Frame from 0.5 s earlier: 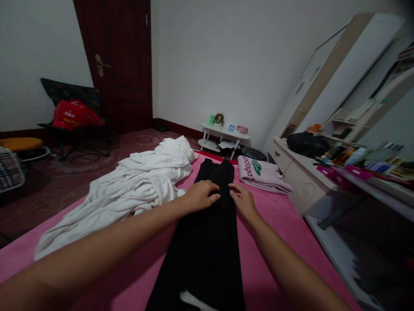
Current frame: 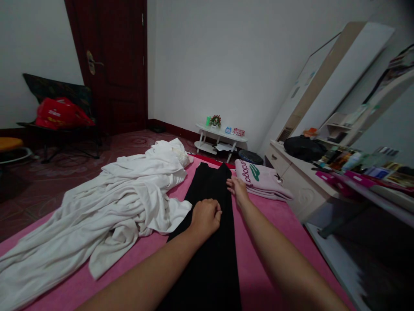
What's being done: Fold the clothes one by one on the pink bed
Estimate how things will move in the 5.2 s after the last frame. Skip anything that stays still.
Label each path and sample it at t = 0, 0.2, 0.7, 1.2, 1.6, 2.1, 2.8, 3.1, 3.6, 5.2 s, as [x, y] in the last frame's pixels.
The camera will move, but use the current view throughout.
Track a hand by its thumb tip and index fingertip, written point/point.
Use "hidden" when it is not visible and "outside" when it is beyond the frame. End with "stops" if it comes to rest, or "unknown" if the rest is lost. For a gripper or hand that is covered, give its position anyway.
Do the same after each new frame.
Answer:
black and white sweater: [207, 235] [206, 228] [208, 226] [208, 225] [209, 224] [207, 224] [202, 251] [198, 256] [199, 265] [208, 204]
left hand: [220, 213]/[220, 213] [223, 220]/[223, 217] [213, 210]/[219, 204] [220, 212]/[220, 201] [220, 212]/[220, 202] [220, 212]/[220, 202] [200, 210]/[208, 200] [192, 233]/[207, 233] [150, 260]/[191, 259] unknown

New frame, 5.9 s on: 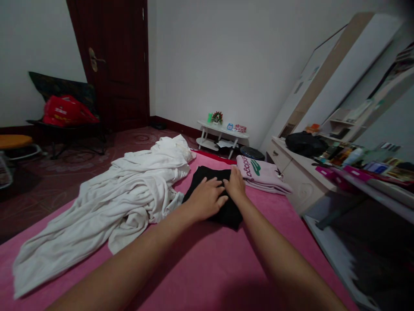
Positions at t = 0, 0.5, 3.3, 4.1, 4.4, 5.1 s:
black and white sweater: [213, 197] [212, 198] [228, 222] [248, 216] [267, 174] [265, 169]
left hand: [222, 198]/[222, 189] [223, 207]/[221, 193] [193, 182]/[195, 176] [205, 194]/[210, 192] [207, 195]/[212, 193] [210, 197]/[215, 197]
right hand: [224, 181]/[227, 168] [217, 186]/[216, 180] [269, 221]/[258, 221] [254, 201]/[251, 186] [285, 166]/[279, 157] [259, 172]/[264, 166]

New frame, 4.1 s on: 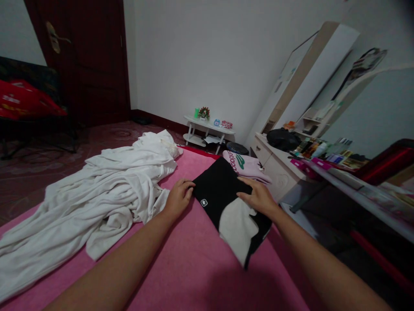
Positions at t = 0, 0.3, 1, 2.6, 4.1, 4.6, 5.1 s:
black and white sweater: [232, 206] [250, 167] [249, 162] [251, 168] stops
white long-sleeved shirt: [94, 203] [94, 203] [94, 203] [109, 193] [164, 251] [154, 258] [221, 220]
left hand: [192, 189]/[197, 187] [194, 189]/[199, 187] [197, 192]/[202, 191] [128, 167]/[126, 155] [147, 268]/[159, 261] unknown
right hand: [238, 192]/[236, 178] [265, 159]/[260, 150] [243, 165]/[247, 160] [199, 206]/[199, 196] [179, 230]/[175, 218] [149, 243]/[152, 214] [253, 203]/[264, 184]

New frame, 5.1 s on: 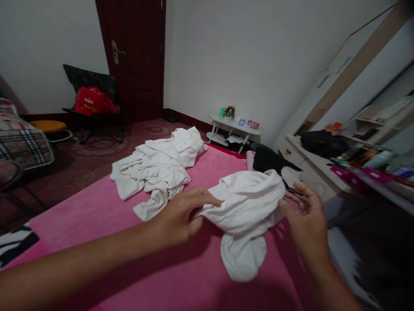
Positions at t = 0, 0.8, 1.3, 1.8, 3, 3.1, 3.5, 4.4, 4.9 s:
white long-sleeved shirt: [245, 212] [315, 259] [293, 250] [235, 199] [238, 206] [239, 206] [238, 207] [230, 186] [233, 185]
left hand: [201, 220]/[224, 214] [226, 204]/[237, 189] [219, 229]/[214, 234] [197, 142]/[195, 144] [198, 146]/[198, 127] [201, 154]/[204, 137] [224, 247]/[235, 239] [209, 199]/[209, 196] [237, 225]/[239, 226]

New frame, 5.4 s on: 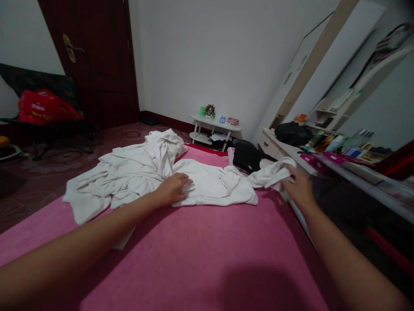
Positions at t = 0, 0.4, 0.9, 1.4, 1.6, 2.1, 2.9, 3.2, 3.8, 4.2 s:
white long-sleeved shirt: [217, 184] [211, 184] [211, 184] [214, 194] [205, 249] [199, 264] [206, 231] [201, 233] [206, 229] [209, 221]
left hand: [185, 194]/[192, 183] [176, 191]/[190, 188] [182, 191]/[190, 187] [178, 182]/[180, 186] [162, 242]/[161, 251] outside [204, 202]/[201, 187] [202, 195]/[200, 181] [193, 169]/[191, 164] [195, 160]/[197, 157]
right hand: [282, 179]/[281, 167] [236, 189]/[230, 182] [242, 186]/[236, 173] [258, 206]/[256, 203] [276, 269]/[274, 266] outside [244, 182]/[245, 179] [234, 186]/[234, 179] [243, 182]/[244, 177] [244, 178]/[248, 175]

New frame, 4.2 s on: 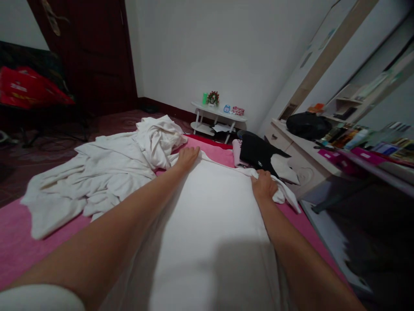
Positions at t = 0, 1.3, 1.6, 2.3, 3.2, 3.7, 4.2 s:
white long-sleeved shirt: [210, 229] [184, 280] [184, 280] [184, 280] [199, 242] hidden hidden
pile of white clothes: [110, 168] [110, 168] [100, 171] [86, 168] [60, 189] stops
left hand: [195, 153]/[198, 149] [86, 276]/[102, 272] [129, 213]/[147, 188] [88, 211]/[111, 199] [167, 143]/[154, 132] unknown

